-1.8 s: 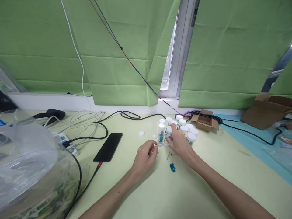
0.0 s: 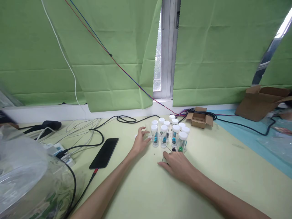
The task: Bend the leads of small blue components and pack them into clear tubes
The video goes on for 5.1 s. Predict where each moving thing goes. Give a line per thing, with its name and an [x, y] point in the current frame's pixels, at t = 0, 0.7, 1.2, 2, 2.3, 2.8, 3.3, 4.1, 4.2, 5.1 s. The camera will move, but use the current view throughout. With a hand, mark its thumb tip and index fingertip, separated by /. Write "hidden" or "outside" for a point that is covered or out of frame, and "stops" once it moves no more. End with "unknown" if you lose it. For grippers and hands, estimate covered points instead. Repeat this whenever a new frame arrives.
small blue metal component: [167, 165] [167, 162] [162, 163] [150, 149] [150, 150] [149, 148] [149, 149] [151, 151] [151, 151] [152, 153]
thin metal pin with green bead: [169, 148] [169, 148] hidden hidden hidden [168, 153] [168, 153] [158, 155] [158, 157] [158, 158]
left hand: [150, 138]/[147, 129] [143, 139]/[140, 132] [164, 165]/[165, 159] [154, 149]/[154, 146] [150, 145]/[154, 148] [154, 147]/[154, 149] [156, 148]/[155, 150] [154, 151]/[156, 150] [153, 152]/[157, 149] [153, 154]/[159, 151]
right hand: [161, 161]/[167, 163] [162, 159]/[165, 164] [159, 156]/[160, 154] [165, 149]/[161, 150] [166, 157]/[160, 157] [172, 156]/[166, 153] [170, 155]/[168, 158] [163, 153]/[163, 157] [162, 154]/[162, 159] [161, 155]/[162, 160]

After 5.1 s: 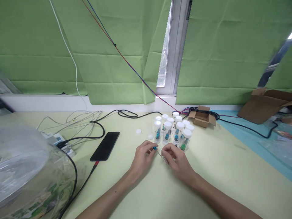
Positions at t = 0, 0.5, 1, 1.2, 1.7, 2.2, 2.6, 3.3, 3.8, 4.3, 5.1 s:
small blue metal component: [155, 148] [156, 149] [158, 151] [159, 153] [162, 158] [150, 142] [150, 143] [150, 144] [149, 143] [149, 144] [152, 149]
thin metal pin with green bead: [159, 153] [160, 154] [162, 155] [162, 156] [165, 156] [149, 134] [148, 135] [148, 135] [147, 134] [147, 135] [149, 137]
left hand: [155, 149]/[161, 147] [156, 149]/[160, 147] [158, 152]/[164, 151] [159, 153]/[166, 153] [165, 160]/[171, 161] [155, 142]/[155, 142] [155, 143]/[154, 141] [156, 144]/[155, 143] [155, 143]/[153, 142] [154, 143]/[154, 142] [153, 141]/[155, 147]
right hand: [163, 151]/[164, 156] [164, 152]/[164, 156] [165, 150]/[165, 154] [165, 149]/[166, 153] [167, 145]/[168, 148] [163, 148]/[160, 147] [157, 151]/[157, 152] [159, 153]/[156, 155] [159, 152]/[155, 153] [160, 153]/[157, 155] [157, 146]/[159, 151]

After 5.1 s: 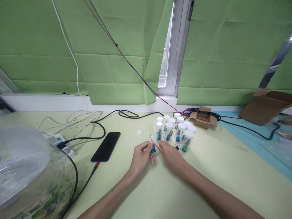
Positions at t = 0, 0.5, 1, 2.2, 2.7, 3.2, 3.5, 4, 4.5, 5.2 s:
small blue metal component: [153, 150] [156, 153] [157, 155] [160, 159] [160, 159] [158, 156] [155, 152] stops
thin metal pin with green bead: [151, 137] [154, 144] [156, 144] hidden hidden [155, 146] [152, 142] stops
left hand: [155, 142]/[157, 148] [157, 144]/[159, 154] [159, 146]/[160, 156] [160, 151]/[161, 158] [161, 151]/[161, 158] [159, 147]/[160, 154] [155, 144]/[159, 150] stops
right hand: [159, 147]/[160, 152] [159, 144]/[162, 153] [159, 145]/[162, 154] [159, 152]/[162, 159] [158, 150]/[162, 158] [162, 144]/[165, 152] [167, 151]/[168, 154] [175, 158]/[169, 158] [175, 156]/[169, 155] [174, 155]/[167, 154]

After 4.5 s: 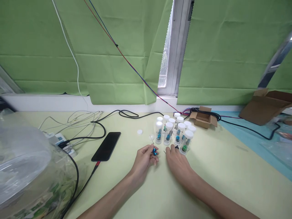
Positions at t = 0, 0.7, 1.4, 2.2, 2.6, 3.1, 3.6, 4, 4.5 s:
small metal hex key: [165, 152] [164, 151] [157, 146] [159, 150] stops
right hand: [175, 156]/[169, 155] [174, 154]/[167, 154] [163, 148]/[161, 153] [162, 145]/[161, 146] [161, 145]/[161, 146] [162, 145]/[163, 147] [162, 145]/[163, 151] [161, 146]/[161, 153] [161, 146]/[160, 153]

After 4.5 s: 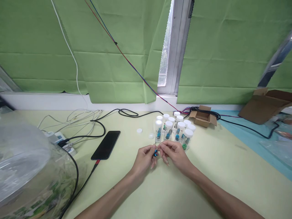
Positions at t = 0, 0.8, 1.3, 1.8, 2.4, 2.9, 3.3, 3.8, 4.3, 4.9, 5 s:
small blue metal component: [156, 153] [156, 154] [157, 153] [159, 151] [157, 151] [155, 148] [155, 149] [154, 148] [154, 148] [155, 150] [155, 150]
thin metal pin with green bead: [156, 142] [156, 143] [155, 142] [154, 138] [152, 139] [149, 136] [150, 136] [151, 137] [148, 135] [152, 137] [152, 137]
small metal hex key: [159, 149] [159, 151] [161, 150] [163, 146] [162, 145] stops
left hand: [158, 144]/[159, 154] [159, 145]/[160, 154] [159, 145]/[161, 152] [162, 146]/[162, 149] [161, 146]/[161, 148] [157, 142]/[158, 146] [157, 143]/[158, 145] [157, 144]/[157, 147] [156, 142]/[156, 147] [159, 144]/[159, 148] [159, 144]/[159, 147]
right hand: [161, 145]/[160, 152] [159, 147]/[159, 151] [162, 145]/[163, 151] [167, 138]/[166, 146] [167, 138]/[166, 142] [165, 143]/[162, 141] [166, 143]/[164, 145] [163, 141]/[166, 148] [162, 146]/[159, 142] [164, 142]/[164, 149] [164, 141]/[164, 148]

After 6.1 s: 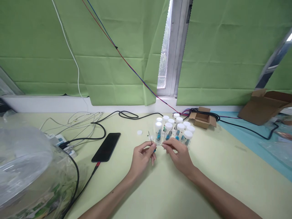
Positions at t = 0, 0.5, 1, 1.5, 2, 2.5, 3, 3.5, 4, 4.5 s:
right hand: [165, 145]/[162, 147] [162, 144]/[163, 151] [162, 146]/[160, 143] [163, 146]/[161, 145] [163, 146]/[162, 149] [165, 142]/[166, 151] [164, 144]/[163, 142] [164, 145]/[163, 145] [163, 143]/[166, 152] [162, 145]/[159, 142]

